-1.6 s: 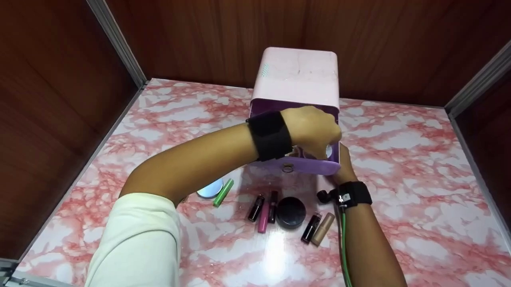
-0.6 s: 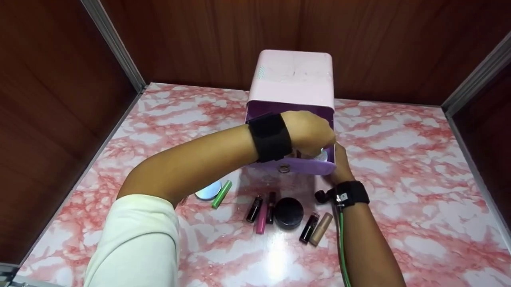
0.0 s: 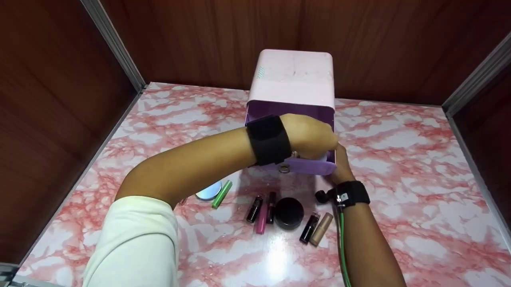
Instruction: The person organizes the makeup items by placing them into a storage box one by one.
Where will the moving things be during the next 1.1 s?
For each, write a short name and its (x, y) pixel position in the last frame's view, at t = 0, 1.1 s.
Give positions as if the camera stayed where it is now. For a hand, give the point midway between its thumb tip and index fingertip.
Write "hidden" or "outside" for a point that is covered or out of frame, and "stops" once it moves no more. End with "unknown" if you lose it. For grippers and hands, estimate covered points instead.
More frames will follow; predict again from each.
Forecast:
left hand: (324, 153) (261, 108)

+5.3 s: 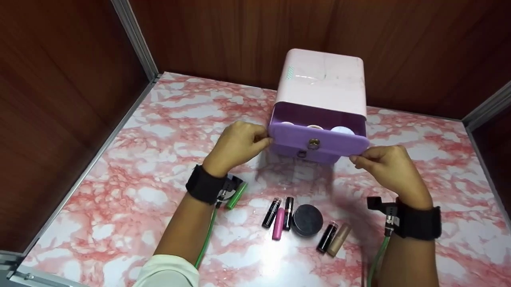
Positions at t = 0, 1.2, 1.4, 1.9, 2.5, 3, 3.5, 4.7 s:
purple drawer with ring pull: (318, 132) (319, 122) (320, 121) (320, 117) stops
blue drawer with ring pull: (307, 153) (307, 153) (307, 153) (307, 153) (307, 153) (307, 153) (308, 135) (305, 136)
left hand: (270, 141) (277, 128) (277, 128) (279, 127) (278, 127) (275, 129) (279, 133) (280, 134)
right hand: (356, 159) (354, 143) (354, 142) (351, 141) (353, 140) (355, 136) (343, 140) (351, 142)

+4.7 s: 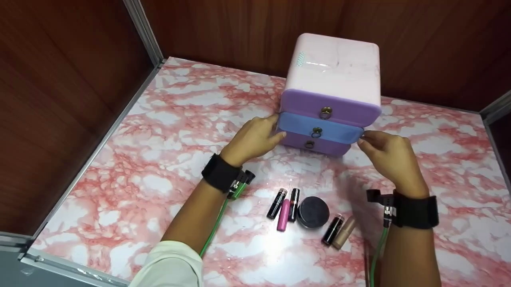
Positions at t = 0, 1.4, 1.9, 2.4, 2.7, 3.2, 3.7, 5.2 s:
blue drawer with ring pull: (319, 129) (321, 134) (320, 134) (319, 139) (320, 140) (319, 147) stops
left hand: (287, 124) (288, 110) (287, 111) (286, 134) (285, 136) (281, 152) (278, 160) (267, 137)
right hand: (362, 134) (368, 132) (368, 133) (361, 144) (361, 147) (365, 164) (362, 173) (370, 129)

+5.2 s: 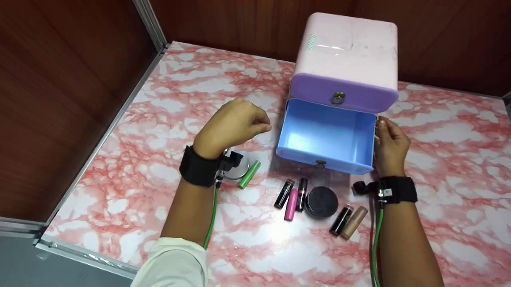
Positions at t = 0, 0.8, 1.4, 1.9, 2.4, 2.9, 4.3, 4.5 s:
round silver compact: (236, 165) (236, 165) (237, 166) (238, 166) (240, 164) (249, 150) (307, 127) (311, 129)
left hand: (275, 126) (262, 145) (245, 164) (246, 166) (249, 162) (258, 149) (316, 130) (320, 131)
right hand: (384, 117) (368, 121) stops

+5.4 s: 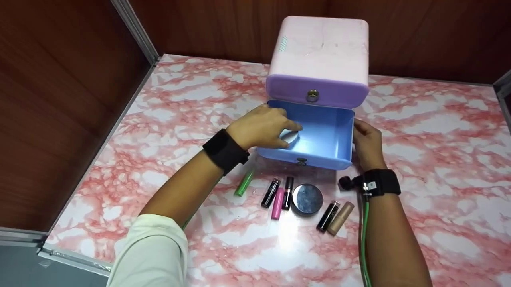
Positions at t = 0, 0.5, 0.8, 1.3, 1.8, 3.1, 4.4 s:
left hand: (298, 136) (297, 141) (297, 143) (299, 137) (294, 138) (316, 204) (324, 206)

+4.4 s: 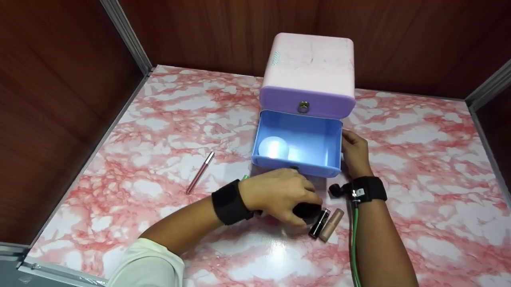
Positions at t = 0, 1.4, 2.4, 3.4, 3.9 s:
round black compact: (307, 207) (320, 147) (321, 154) stops
left hand: (316, 212) (332, 146) (332, 155) (333, 149) (320, 147)

